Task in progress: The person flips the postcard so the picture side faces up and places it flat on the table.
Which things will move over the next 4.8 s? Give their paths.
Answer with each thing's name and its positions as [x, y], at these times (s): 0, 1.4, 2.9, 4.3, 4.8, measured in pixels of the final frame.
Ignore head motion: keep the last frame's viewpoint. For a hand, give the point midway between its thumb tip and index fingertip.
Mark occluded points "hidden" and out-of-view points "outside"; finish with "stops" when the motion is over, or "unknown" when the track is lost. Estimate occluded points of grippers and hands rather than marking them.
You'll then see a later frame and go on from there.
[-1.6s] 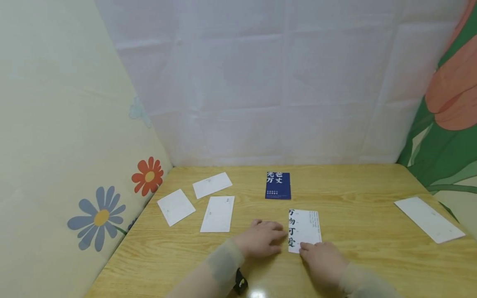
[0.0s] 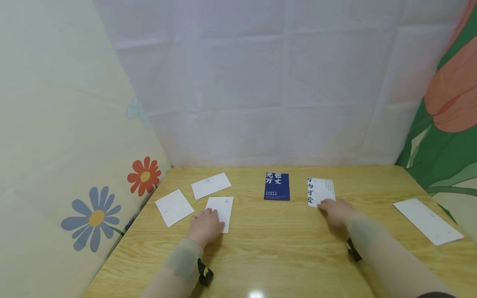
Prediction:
red postcard with two lines of large text and white back: [217, 214] [254, 238] [288, 259] stops
left hand: [205, 216] [232, 242] [264, 262] [264, 261] [259, 254]
right hand: [308, 210] [303, 200] [303, 201] [286, 243] [286, 248]

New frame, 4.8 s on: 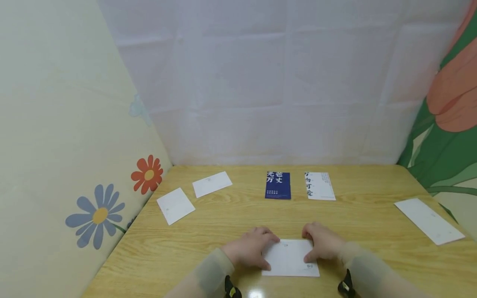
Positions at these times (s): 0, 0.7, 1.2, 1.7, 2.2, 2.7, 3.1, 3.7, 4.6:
red postcard with two lines of large text and white back: [290, 257] [289, 255] [288, 245] [286, 236] [286, 231] [284, 219] [284, 213] [285, 219] [285, 225]
left hand: [260, 253] [253, 248] [253, 237] [251, 227] [249, 218] [249, 208] [248, 209] [249, 222] [250, 233]
right hand: [287, 247] [288, 244] [287, 235] [286, 225] [286, 216] [287, 206] [288, 208] [291, 223] [291, 235]

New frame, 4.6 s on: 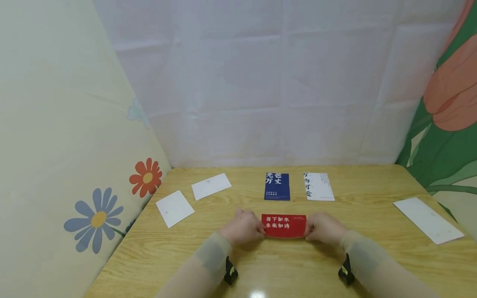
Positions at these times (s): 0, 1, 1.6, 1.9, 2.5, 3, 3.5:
red postcard with two lines of large text and white back: [284, 226] [285, 228] [289, 231] [293, 233] [307, 235] stops
red postcard with four lines of small text and white back: [211, 186] [211, 186] [211, 186] [211, 186] [211, 186] [215, 187] [223, 197]
left hand: [249, 235] [251, 240] [241, 217] [223, 203] [204, 197] [207, 197] [214, 209]
right hand: [290, 237] [273, 239] [278, 244] [283, 245] [297, 247] stops

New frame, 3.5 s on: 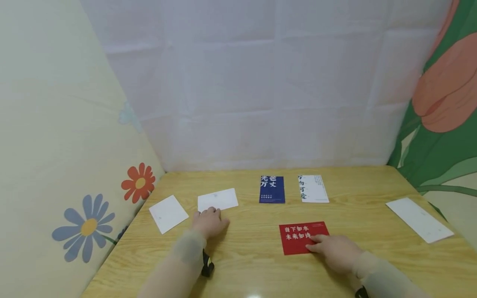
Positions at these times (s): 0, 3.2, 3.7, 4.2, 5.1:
red postcard with two lines of large text and white back: [305, 238] [353, 197] [350, 196] stops
red postcard with four lines of small text and white back: [218, 200] [282, 253] stops
left hand: [208, 213] [268, 280] stops
right hand: [295, 250] [342, 214] unknown

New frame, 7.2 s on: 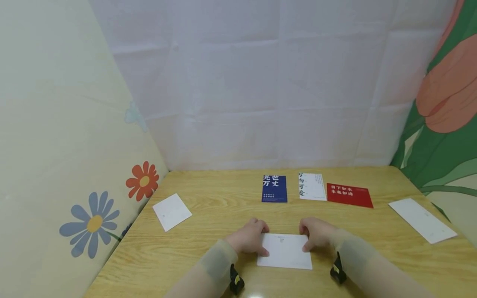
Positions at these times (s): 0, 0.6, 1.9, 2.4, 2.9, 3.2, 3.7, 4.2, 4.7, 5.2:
red postcard with four lines of small text and white back: [285, 251] [285, 251] [284, 250] [284, 250] [283, 245] [282, 242] [282, 230] [281, 225] [281, 225] [282, 229]
left hand: [254, 241] [253, 242] [249, 237] [249, 236] [248, 230] [247, 226] [247, 216] [246, 216] [245, 220] [245, 230]
right hand: [285, 240] [285, 240] [285, 236] [285, 235] [284, 230] [284, 226] [284, 217] [284, 216] [285, 219] [285, 230]

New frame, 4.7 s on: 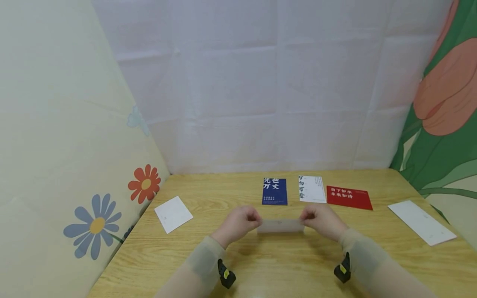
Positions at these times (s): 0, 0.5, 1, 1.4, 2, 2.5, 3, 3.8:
red postcard with four lines of small text and white back: [281, 226] [282, 230] [280, 235] [280, 239] stops
left hand: [245, 222] [245, 232] [245, 243] [245, 250] [246, 254] [247, 255] [265, 263] [259, 264]
right hand: [285, 220] [285, 231] [287, 242] [287, 249] [286, 253] [286, 254] [286, 254] [289, 249]

